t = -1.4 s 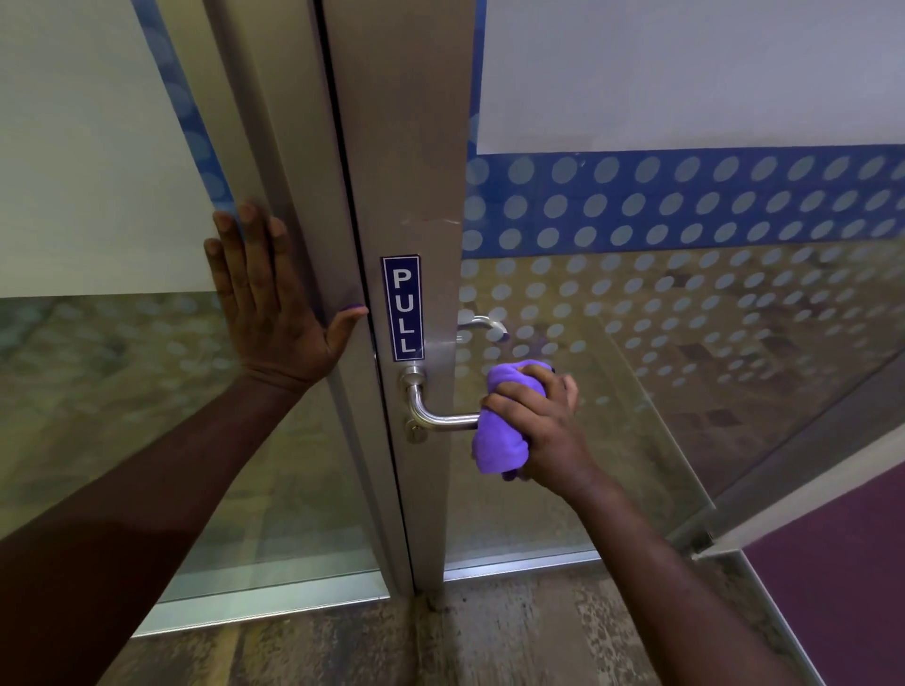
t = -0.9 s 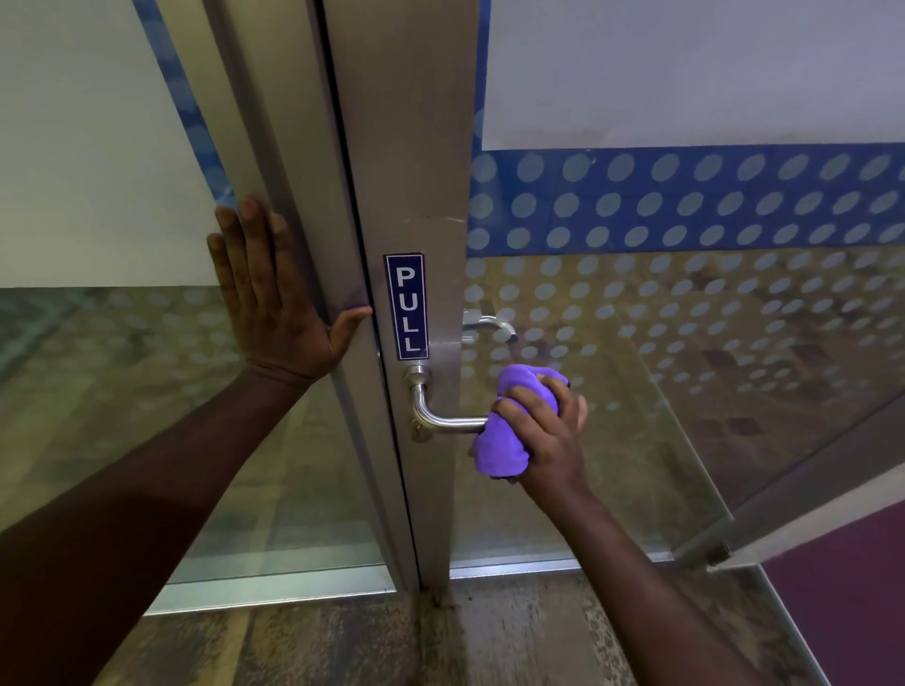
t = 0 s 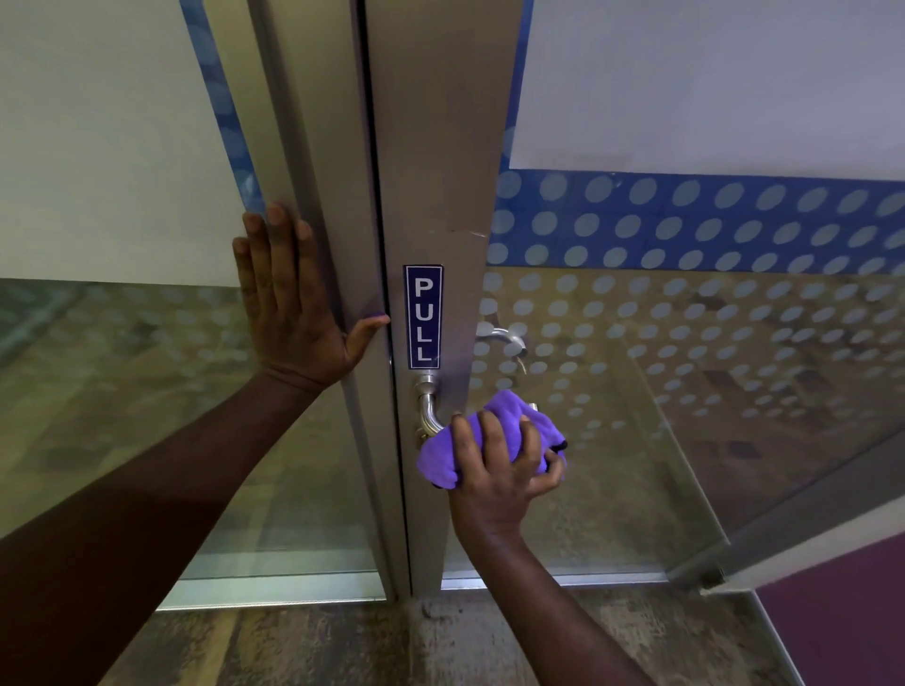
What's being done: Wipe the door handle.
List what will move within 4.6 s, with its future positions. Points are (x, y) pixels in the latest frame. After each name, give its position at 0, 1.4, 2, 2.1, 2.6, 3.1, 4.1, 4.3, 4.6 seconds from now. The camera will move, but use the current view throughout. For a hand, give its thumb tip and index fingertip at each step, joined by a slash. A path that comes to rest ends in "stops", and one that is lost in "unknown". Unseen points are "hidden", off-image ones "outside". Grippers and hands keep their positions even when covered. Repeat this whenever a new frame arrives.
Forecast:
purple towel: (491, 440) (461, 436) (509, 431) (516, 431) (536, 429) (568, 439) (540, 506) (521, 508) (506, 560)
left hand: (384, 298)/(292, 217) (380, 301)/(294, 218) (382, 301)/(290, 216) (387, 308)/(294, 218) (393, 309)/(301, 218) (393, 301)/(299, 216) (376, 330)/(340, 258) (413, 374)/(424, 337) (432, 413)/(488, 437)
right hand: (473, 431)/(466, 414) (423, 447)/(414, 417) (484, 437)/(473, 412) (493, 438)/(481, 410) (523, 447)/(512, 397) (546, 462)/(596, 376) (547, 518)/(587, 474) (556, 518)/(596, 483) (536, 595)/(585, 536)

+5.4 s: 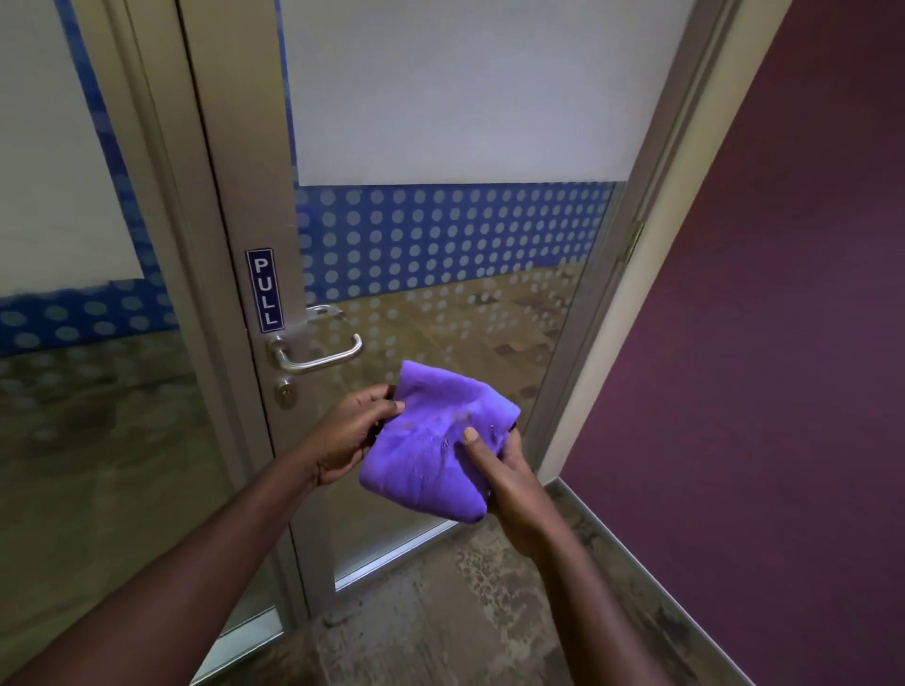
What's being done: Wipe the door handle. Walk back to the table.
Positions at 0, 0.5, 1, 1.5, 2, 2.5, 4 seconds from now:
purple towel: (438, 440) (534, 515) (618, 572) outside outside hidden hidden
left hand: (403, 409)/(423, 399) (480, 469)/(499, 477) (555, 584)/(579, 557) outside outside unknown
right hand: (461, 434)/(472, 411) (562, 530)/(572, 494) (636, 597)/(663, 581) outside unknown

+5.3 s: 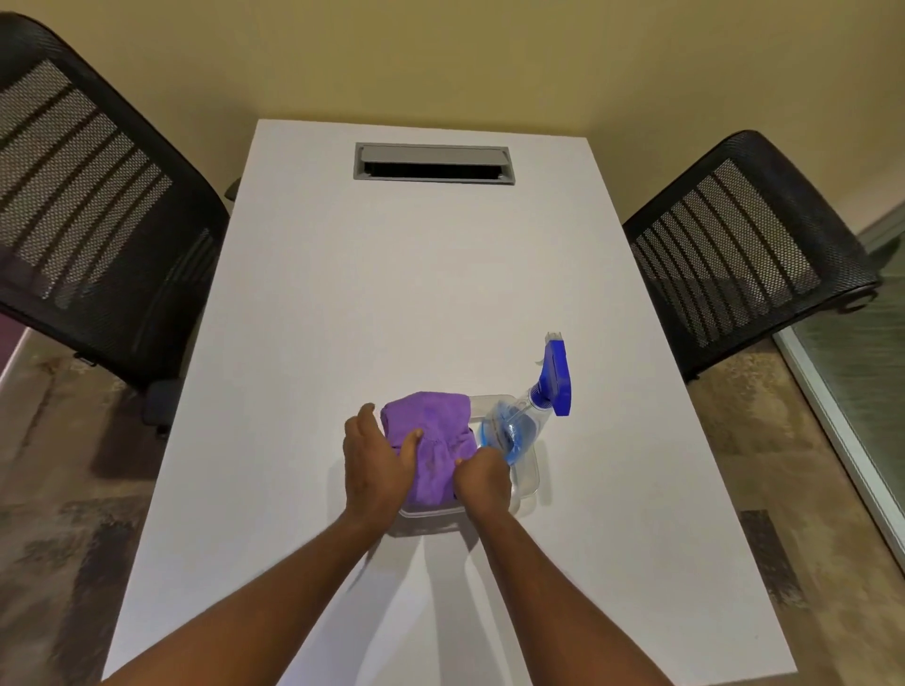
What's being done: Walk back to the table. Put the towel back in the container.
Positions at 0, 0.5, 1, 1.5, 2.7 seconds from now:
purple towel: (431, 444) (437, 449) (436, 454) (438, 456) (443, 461)
left hand: (418, 430)/(378, 409) (417, 438)/(415, 439) (414, 418)/(408, 436) (430, 457)/(411, 415) (425, 464)/(402, 428)
right hand: (478, 454)/(475, 461) (479, 436)/(475, 460) (464, 443)/(467, 468) (457, 467)/(470, 463) (459, 489)/(473, 490)

